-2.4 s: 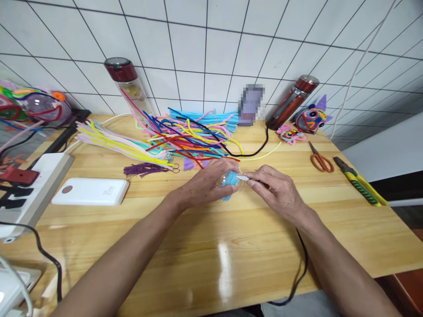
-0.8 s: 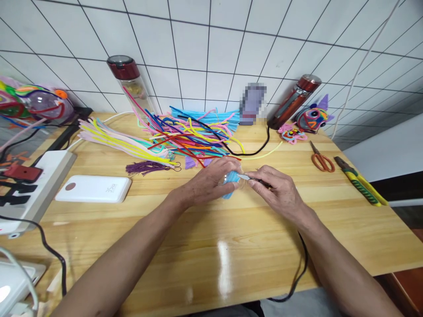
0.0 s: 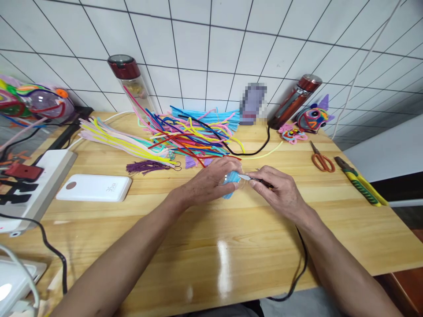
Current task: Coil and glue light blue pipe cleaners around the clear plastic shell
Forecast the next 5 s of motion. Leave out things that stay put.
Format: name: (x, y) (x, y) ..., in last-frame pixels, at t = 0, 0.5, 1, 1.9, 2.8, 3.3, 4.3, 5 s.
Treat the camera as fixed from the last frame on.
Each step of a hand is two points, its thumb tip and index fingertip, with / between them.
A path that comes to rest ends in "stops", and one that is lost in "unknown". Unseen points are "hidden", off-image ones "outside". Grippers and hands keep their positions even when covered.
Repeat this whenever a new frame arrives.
clear plastic shell with light blue coils: (231, 179) (232, 179) (231, 178) (232, 177) (232, 176) (236, 171) (242, 174) (241, 171)
small black thread snips: (254, 179) (255, 180) (255, 180) (286, 164) (293, 161) (304, 169) stops
left hand: (238, 185)/(242, 178) (238, 184)/(242, 178) (237, 184)/(241, 176) (237, 183)/(240, 174) (236, 182)/(239, 172) (237, 176)/(241, 162) (244, 186)/(249, 163) (246, 186)/(241, 149)
right hand: (250, 181)/(243, 177) (250, 181)/(243, 178) (251, 181)/(244, 178) (280, 166)/(274, 162) (285, 158)/(287, 152) (239, 189)/(242, 146) (235, 191)/(244, 147) (236, 190)/(241, 151)

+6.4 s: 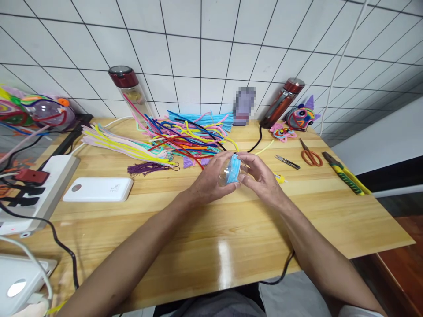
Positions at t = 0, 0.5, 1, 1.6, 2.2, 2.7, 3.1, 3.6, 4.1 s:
clear plastic shell with light blue coils: (233, 170) (233, 171) (233, 172) (234, 172) (233, 170) (228, 165) (226, 163) (225, 164) (224, 166)
yellow hot glue gun: (280, 179) (280, 179) (280, 179) (280, 179) (280, 179) (270, 181) (271, 177) (289, 169) (271, 156)
left hand: (237, 185)/(237, 155) (237, 185)/(237, 156) (234, 185)/(237, 157) (236, 187)/(235, 153) (237, 184)/(234, 153) (234, 178)/(228, 151) (233, 177)/(226, 149) (232, 177)/(225, 151) (229, 174)/(222, 152)
right hand: (237, 175)/(236, 160) (236, 176)/(236, 160) (235, 178)/(236, 162) (237, 171)/(239, 156) (261, 156)/(256, 156) (273, 183)/(278, 190) (268, 184)/(278, 193) (286, 178)/(279, 178) (266, 162)/(259, 165)

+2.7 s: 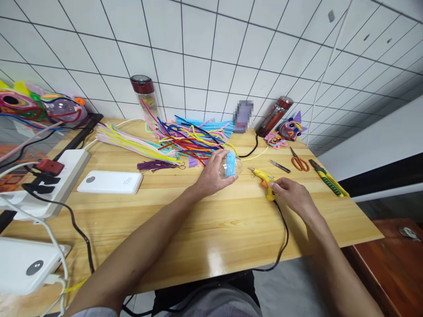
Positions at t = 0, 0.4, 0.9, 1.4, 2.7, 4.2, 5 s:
yellow hot glue gun: (266, 180) (266, 179) (282, 167) (268, 156) (260, 171) stops
right hand: (269, 182)/(272, 189) (263, 184)/(272, 193) (280, 175)/(274, 176) (264, 162)/(257, 165) (253, 182)/(249, 182) stops

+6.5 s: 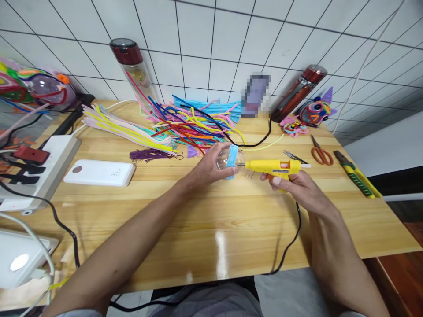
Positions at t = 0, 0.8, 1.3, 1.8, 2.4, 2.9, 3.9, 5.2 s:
right hand: (269, 179)/(265, 180) (269, 180)/(265, 181) (270, 180)/(267, 182) (272, 179)/(269, 184) (272, 179)/(270, 184) (272, 179)/(270, 183) (269, 179)/(272, 185) (267, 166)/(269, 166)

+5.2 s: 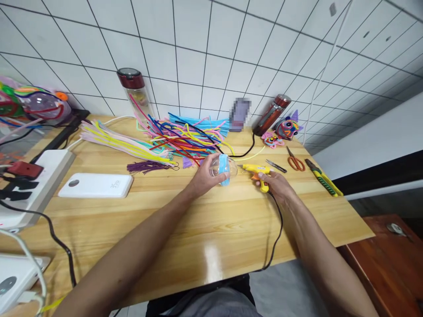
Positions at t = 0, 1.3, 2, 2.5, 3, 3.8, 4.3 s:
clear plastic shell with light blue coils: (223, 167) (223, 169) (215, 128) hidden hidden (243, 145) (243, 149)
yellow hot glue gun: (259, 173) (264, 182) stops
light blue pipe cleaner: hidden hidden hidden hidden hidden (405, 123) (371, 108)
left hand: (229, 174)/(221, 156) (229, 175)/(222, 156) (213, 118)/(208, 118) unknown
right hand: (253, 173)/(254, 173) (231, 128)/(229, 129) (224, 129)/(222, 131) (233, 127)/(231, 129) (292, 147)/(295, 154) (279, 139)/(275, 143) (268, 141)/(263, 144)

